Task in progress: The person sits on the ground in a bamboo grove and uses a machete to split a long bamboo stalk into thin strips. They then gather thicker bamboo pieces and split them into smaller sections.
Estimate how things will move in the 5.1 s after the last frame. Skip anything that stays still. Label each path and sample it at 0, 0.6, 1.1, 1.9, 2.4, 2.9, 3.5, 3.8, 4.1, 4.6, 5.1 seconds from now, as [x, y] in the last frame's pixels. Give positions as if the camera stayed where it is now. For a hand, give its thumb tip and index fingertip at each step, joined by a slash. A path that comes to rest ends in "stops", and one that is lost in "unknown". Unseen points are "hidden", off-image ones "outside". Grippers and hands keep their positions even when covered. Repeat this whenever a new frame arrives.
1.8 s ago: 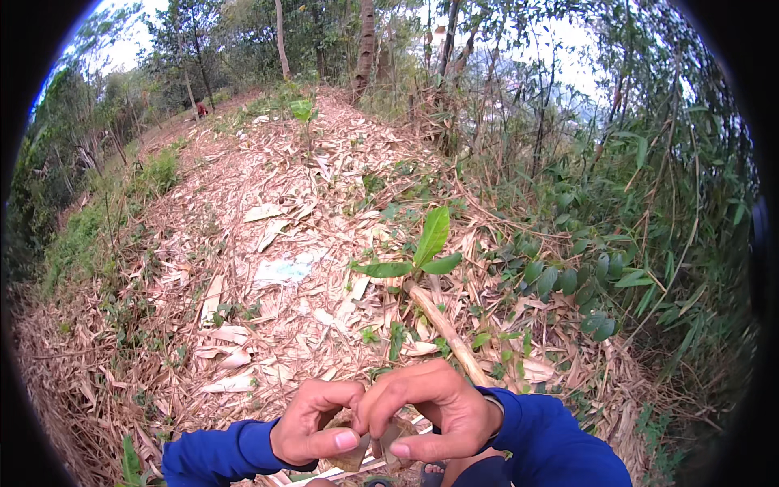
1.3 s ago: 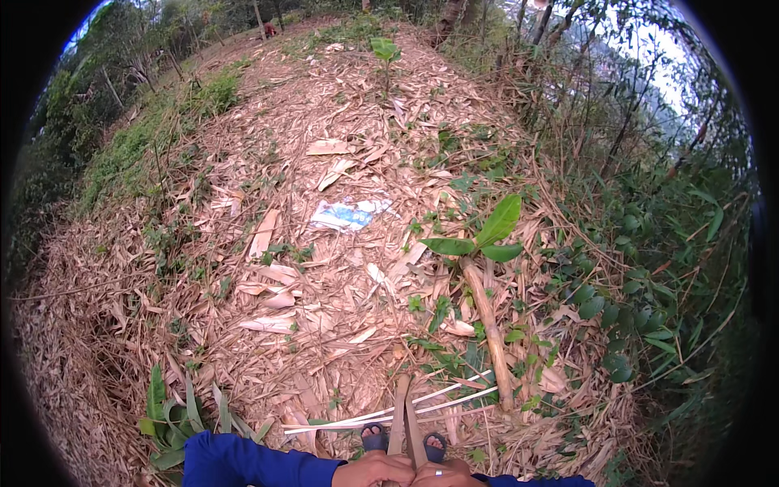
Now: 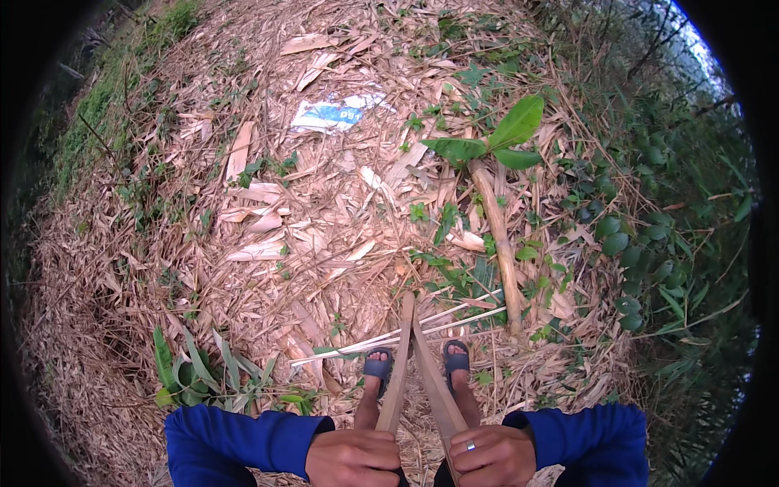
machete with wooden handle: [420, 326] [420, 326] [420, 326] [420, 326] [420, 326] [420, 326] [420, 326] [420, 326] [420, 326] [420, 326] [414, 311]
wide split bamboo piece: [397, 371] [341, 398] [333, 391] [316, 365] [362, 406] [374, 424] [390, 442] [399, 468] [410, 441] [386, 447] [317, 401]
narrower split bamboo piece: [433, 380] [503, 376] [521, 339] [521, 310] [495, 303] [508, 338] [501, 242] [456, 245] stops
left hand: outside/[373, 483] outside/[325, 460] [198, 448]/[246, 426] [194, 428]/[200, 404] [268, 481]/[279, 461] [359, 486]/[351, 474] outside outside outside outside outside/[218, 469]
right hand: outside/[486, 481] [531, 477]/[532, 461] [625, 399]/[614, 400] [635, 352]/[630, 347] [615, 366]/[606, 354] [609, 424]/[587, 433] [565, 376]/[562, 366] [421, 461]/[416, 458] [398, 475]/[395, 469] [377, 483]/[375, 483] [428, 343]/[436, 338]

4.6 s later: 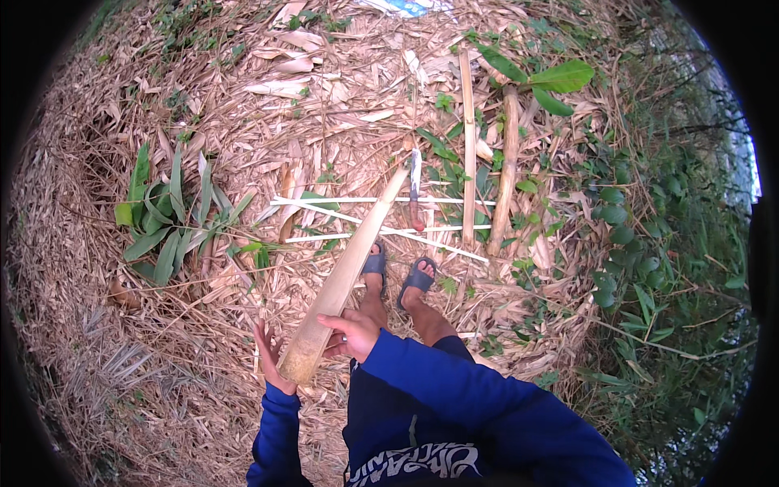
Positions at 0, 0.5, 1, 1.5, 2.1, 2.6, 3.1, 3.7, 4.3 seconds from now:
machete with wooden handle: [415, 190] [410, 183] [418, 179] [471, 106] [429, 166] [415, 237] [452, 251] [481, 248] [471, 274]
wide split bamboo piece: [347, 270] [290, 206] [276, 152] [344, 105] [427, 213] [429, 242] [447, 252] [466, 265] [460, 256]
left hand: [313, 359]/[279, 329] [152, 276]/[152, 241] [126, 123]/[138, 119] [275, 113]/[350, 68] [421, 202]/[453, 183] [411, 260]/[444, 218] [430, 269]/[458, 223] [408, 276]/[386, 198] [629, 200]/[684, 98]
right hand: [321, 312]/[316, 319] [411, 220]/[421, 220] [414, 210]/[426, 204] [469, 200]/[474, 193] [468, 291]/[486, 268] [446, 332]/[467, 309] [460, 338]/[480, 327] [469, 338]/[494, 322] [458, 332]/[483, 317]

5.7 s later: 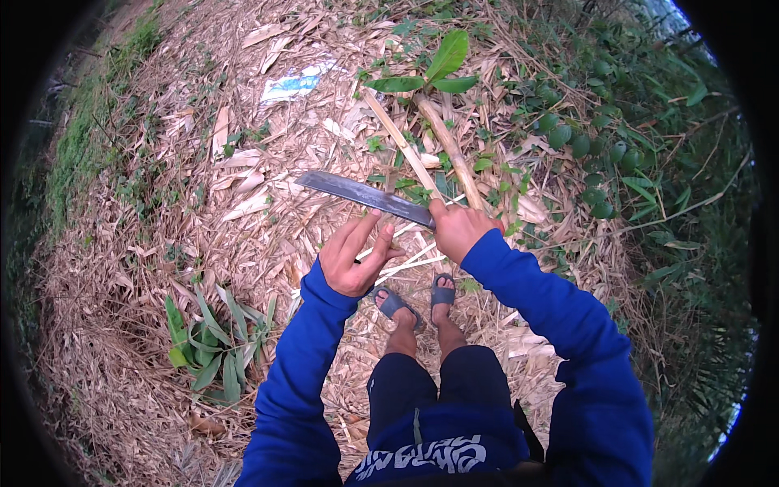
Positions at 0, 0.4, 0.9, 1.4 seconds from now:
machete with wooden handle: [375, 200] [344, 209] [373, 215] [337, 220]
thin bamboo strip: hidden hidden [337, 204] [321, 223]
left hand: [395, 248]/[391, 221] [370, 247]/[361, 227] [394, 254]/[374, 226] [358, 265]/[327, 247]
right hand: [437, 226]/[442, 214] [396, 260]/[400, 251] [406, 240]/[410, 238] [377, 252]/[384, 250]

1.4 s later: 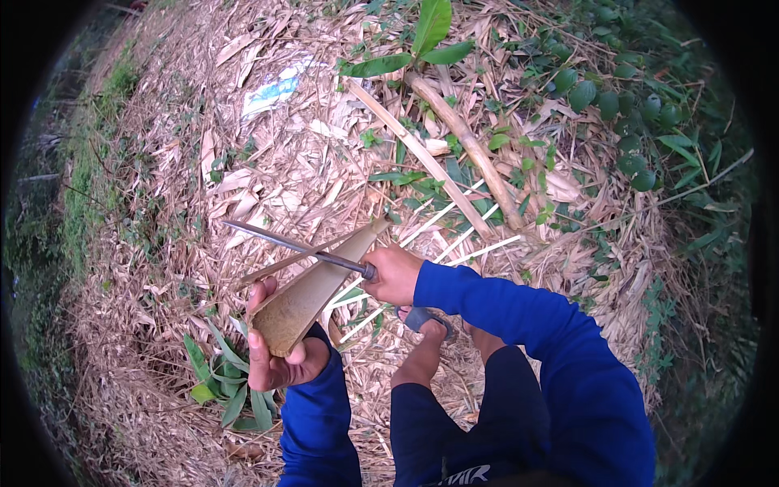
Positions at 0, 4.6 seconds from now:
machete with wooden handle: [312, 252] [420, 202]
wide split bamboo piece: [316, 285] [269, 223]
thin bamboo strip: [292, 259] [442, 143]
left hand: [298, 358]/[250, 337] [110, 313]/[104, 262]
right hand: [370, 284]/[378, 279] [438, 220]/[446, 216]

